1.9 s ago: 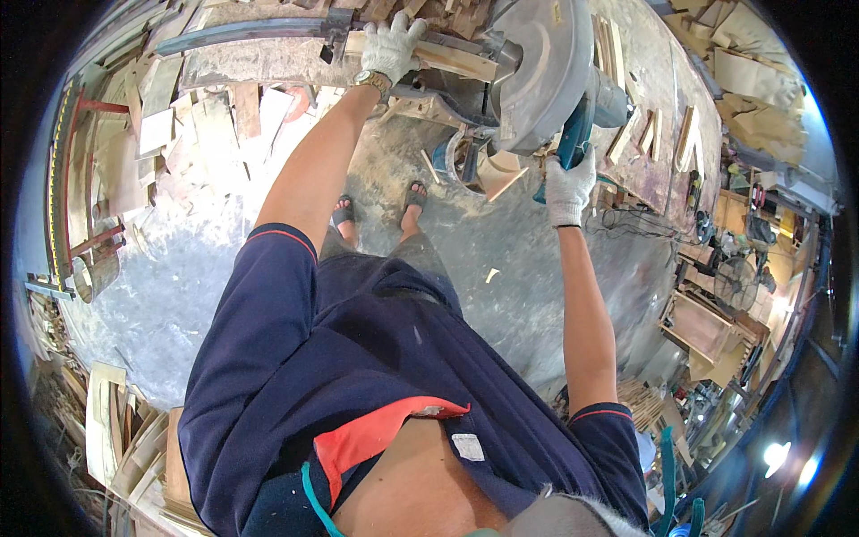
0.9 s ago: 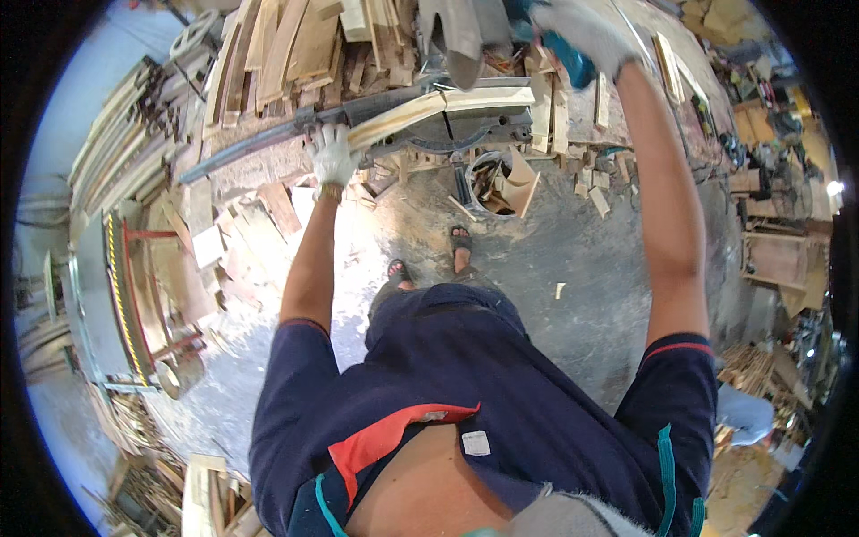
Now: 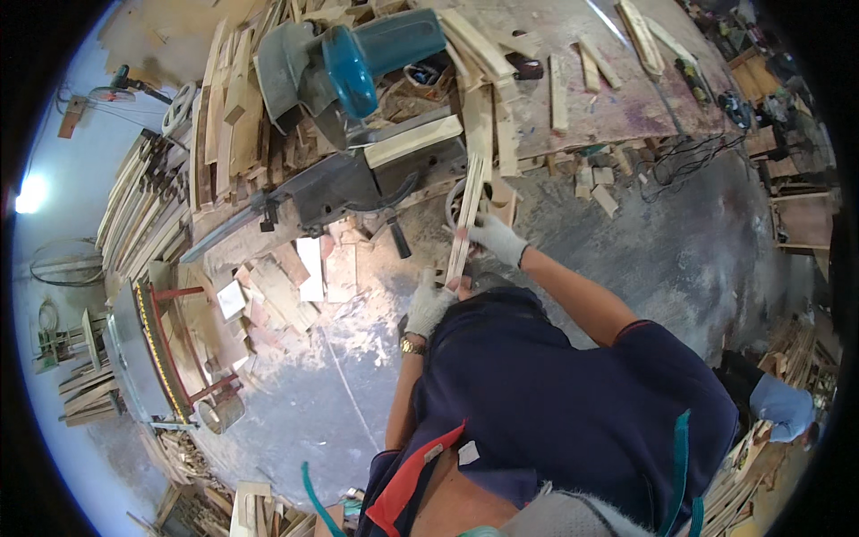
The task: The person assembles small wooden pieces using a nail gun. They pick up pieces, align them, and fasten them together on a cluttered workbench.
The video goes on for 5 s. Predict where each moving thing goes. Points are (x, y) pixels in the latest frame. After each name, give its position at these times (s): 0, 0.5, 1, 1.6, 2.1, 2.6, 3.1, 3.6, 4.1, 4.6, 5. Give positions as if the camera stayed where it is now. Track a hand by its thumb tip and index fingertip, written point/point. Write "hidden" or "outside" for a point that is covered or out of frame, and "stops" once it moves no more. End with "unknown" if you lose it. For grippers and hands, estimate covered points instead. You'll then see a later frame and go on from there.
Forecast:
bunch of pale wooden slats: (466, 222) (488, 46) (510, 56) (510, 56) (510, 56) (510, 56) (510, 56) (510, 56) (585, 39) (635, 69) (644, 67)
long pale wooden slat: (557, 93) (557, 93) (557, 93) (557, 93) (557, 93) (557, 93) (564, 91) (584, 93) (599, 61) (628, 80) (629, 79)
short pale wooden slat: (600, 62) (600, 62) (600, 62) (600, 62) (600, 62) (593, 59) (581, 44) (582, 17) stops
short pale wooden slat: (589, 70) (589, 70) (589, 70) (589, 70) (589, 70) (589, 70) (577, 49) (585, 28) stops
bunch of pale wooden slats: hidden hidden hidden hidden hidden hidden hidden hidden (486, 54) (472, 62) (468, 55)
left hand: (456, 282)/(437, 271) (435, 339)/(411, 335) (523, 354)/(505, 348) (607, 214)/(592, 201) (604, 166)/(588, 160) (560, 133)/(535, 119) (572, 132)/(549, 126) (554, 92)/(533, 85) (589, 85)/(572, 80) (488, 78)/(444, 80) (474, 84)/(447, 71)
right hand: (458, 233)/(459, 231) (507, 67)/(524, 64) (616, 313)/(619, 308) (633, 253)/(629, 255) (667, 205)/(666, 202) (586, 82)/(598, 71) (585, 68)/(589, 49) (586, 111)/(580, 116) (596, 76)/(587, 78) (635, 107)/(637, 90) (636, 108)/(640, 102)

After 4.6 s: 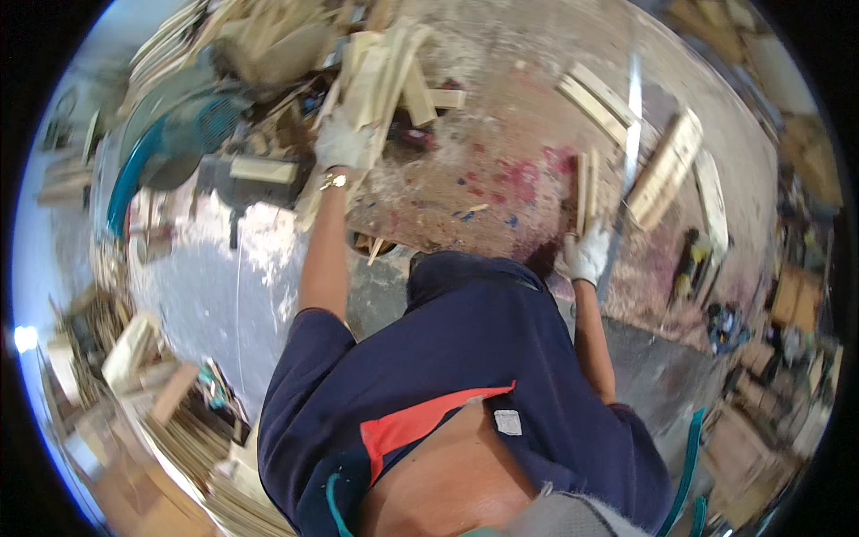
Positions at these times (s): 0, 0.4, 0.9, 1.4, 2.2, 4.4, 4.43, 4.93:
bunch of pale wooden slats: (588, 199) (595, 205) (626, 230) (626, 230) hidden hidden hidden hidden
bunch of pale wooden slats: (360, 105) (354, 97) (521, 175) (564, 206) (599, 220) stops
bunch of pale wooden slats: hidden hidden (366, 100) (366, 100) (351, 94) (556, 182) (556, 183) (616, 207)
left hand: (379, 124)/(336, 112) (349, 130)/(331, 107) (500, 212)/(499, 189) (552, 227)/(551, 204) (370, 119)/(347, 107) (483, 192)/(474, 178) (482, 194)/(473, 179) (433, 170)/(415, 157)
right hand: (573, 234)/(596, 218) (572, 236)/(586, 233) (588, 224)/(595, 222) (558, 201)/(551, 201) (572, 232)/(594, 214) (543, 208)/(567, 190) (542, 209)/(566, 190) (599, 236)/(623, 212)

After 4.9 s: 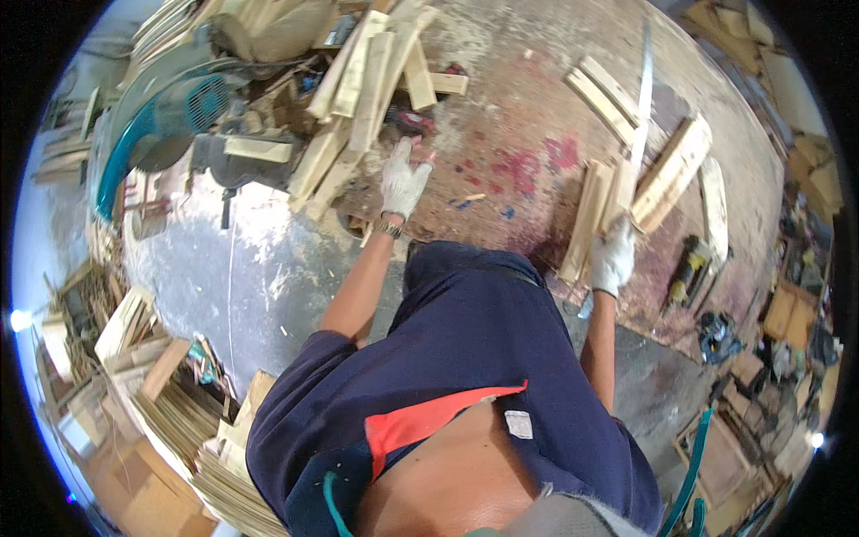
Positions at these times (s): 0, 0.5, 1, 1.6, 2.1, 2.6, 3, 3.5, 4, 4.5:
bunch of pale wooden slats: (617, 208) (616, 218) (614, 218) (617, 234) hidden hidden hidden hidden hidden hidden
bunch of pale wooden slats: (370, 91) (371, 81) (378, 67) (535, 146) (605, 224) (602, 217) (614, 230) hidden hidden hidden
bunch of pale wooden slats: (354, 64) (354, 64) (354, 64) (354, 64) (354, 64) (357, 57) (460, 88) (605, 215) (616, 220) (617, 225)
left hand: (431, 155)/(414, 140) (380, 121)/(355, 110) (388, 104)/(361, 83) (499, 180)/(491, 151) (452, 123)/(429, 105) (353, 97)/(326, 73) (443, 135)/(444, 120) (528, 225)/(524, 201) (356, 93)/(330, 95) (374, 79)/(353, 72)
right hand: (597, 235)/(624, 213) (600, 246)/(625, 227) (597, 242)/(626, 227) (557, 191)/(568, 177) (579, 235)/(603, 222) (583, 234)/(611, 224) (564, 195)/(576, 179) (598, 192)/(589, 187) (606, 243)/(627, 237) (609, 247)/(631, 237)

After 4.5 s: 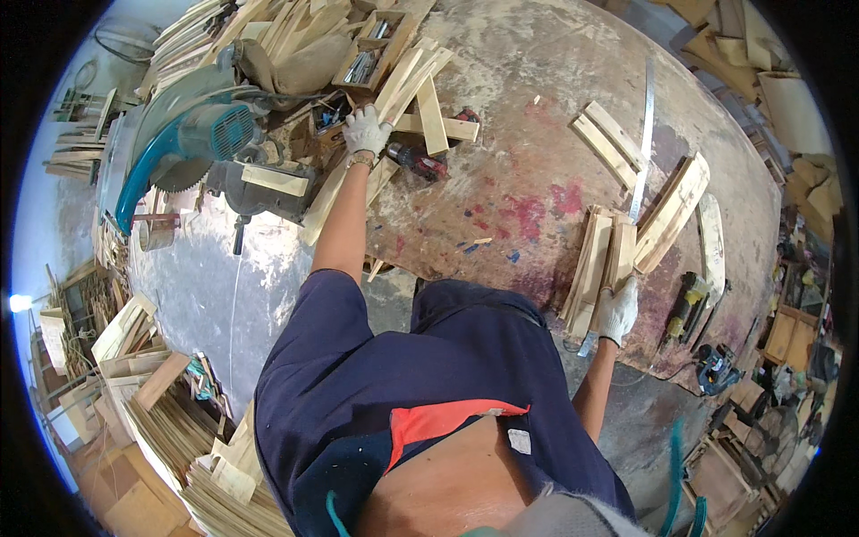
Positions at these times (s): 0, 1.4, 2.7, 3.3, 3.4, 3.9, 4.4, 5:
bunch of long wooden slats: (396, 91) (600, 261) (615, 282) hidden hidden hidden hidden hidden
bunch of long wooden slats: (413, 91) (397, 110) (584, 243) (619, 271) (620, 267) (615, 282) (615, 282) hidden
bunch of long wooden slats: hidden (338, 185) (338, 185) (338, 185) (338, 185) (347, 182) (452, 184) (604, 277)
left hand: (389, 119)/(369, 110) (402, 127)/(383, 122) (558, 278)/(562, 240) (437, 183)/(421, 171) (378, 174)/(360, 164) (341, 203)/(329, 180) (452, 200)/(443, 173) (509, 244)/(497, 209)
right hand: (608, 288)/(629, 277) (585, 284)/(612, 266) (587, 235)/(578, 231) (609, 284)/(627, 285) (609, 282)/(626, 282) (624, 271)/(656, 270) (553, 241)/(577, 214) (590, 278)/(619, 260)

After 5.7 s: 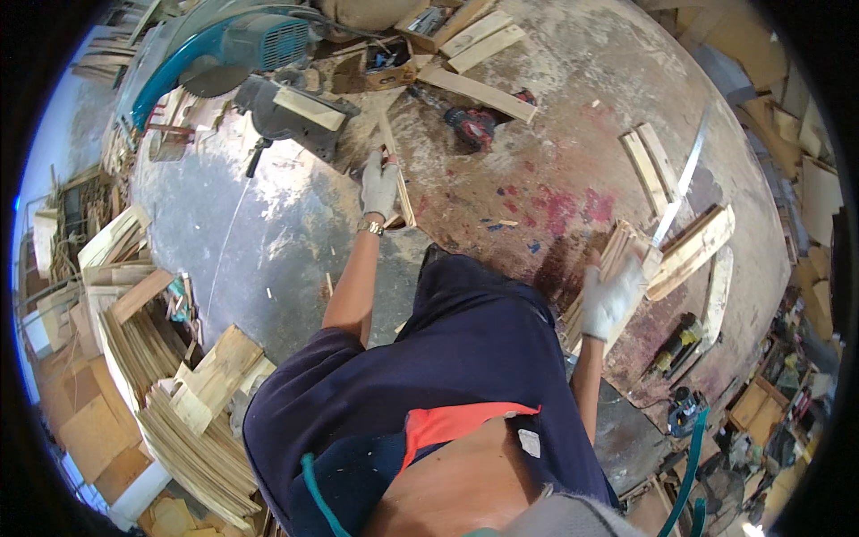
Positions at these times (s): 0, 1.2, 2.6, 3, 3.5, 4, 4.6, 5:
short pale wooden slat: (659, 161) (659, 161) (659, 161) (659, 161) (659, 161) (659, 161) (660, 171) (624, 152)
short pale wooden slat: (644, 173) (644, 173) (644, 173) (644, 173) (644, 173) (644, 173) (655, 174) (619, 156)
short pale wooden slat: (476, 34) (476, 34) (476, 34) (476, 34) (476, 34) (476, 34) (487, 36) (493, 54)
long pale wooden slat: (478, 93) (559, 183) (612, 292) (618, 300) (629, 308) stops
left hand: (394, 156)/(386, 152) (551, 195)/(551, 189) (616, 257)/(602, 244) (618, 259)/(599, 240) (483, 160)/(473, 150) (498, 77)/(466, 52) (488, 65)/(475, 39) (496, 69)/(490, 60)
right hand: (593, 256)/(634, 245) (534, 258)/(563, 242) (621, 289)/(620, 278) (624, 293)/(619, 276) (675, 280)/(695, 272) (640, 185)/(676, 163) (655, 190)/(668, 164) (612, 162)/(622, 160)

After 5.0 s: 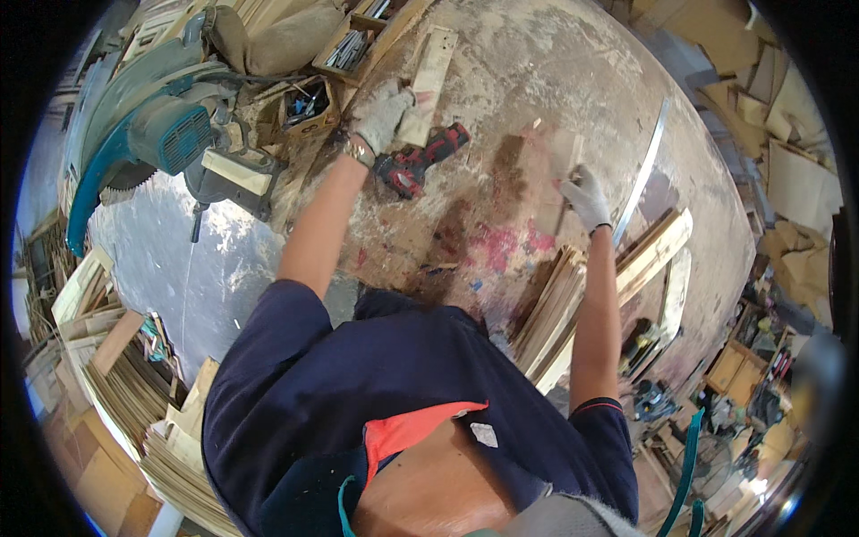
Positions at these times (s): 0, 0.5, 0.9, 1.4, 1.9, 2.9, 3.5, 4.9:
short pale wooden slat: (569, 175) (544, 216) (513, 265) (510, 267) (513, 241) (514, 271) stops
short pale wooden slat: (564, 179) (544, 200) (526, 220) (498, 249) (503, 225) (460, 286) (454, 273) (449, 265)
short pale wooden slat: (428, 86) (447, 223) (462, 255) (432, 244) (404, 233) (373, 233) (371, 240) (364, 245)
short pale wooden slat: (421, 83) (436, 203) (455, 237) (426, 229) (389, 208) (371, 213) stops
left hand: (425, 100)/(420, 87) (423, 209)/(435, 195) (443, 244)/(467, 225) (429, 263)/(413, 218) (394, 222)/(377, 198) (383, 246)/(377, 224) (390, 260)/(401, 241) (409, 265)/(411, 240)
right hand: (556, 185)/(568, 178) (454, 283)/(504, 206) (436, 306)/(462, 216) (454, 278)/(508, 225) (501, 259)/(523, 248) (473, 311)/(488, 287) (472, 290)/(470, 272) (468, 271)/(465, 265)

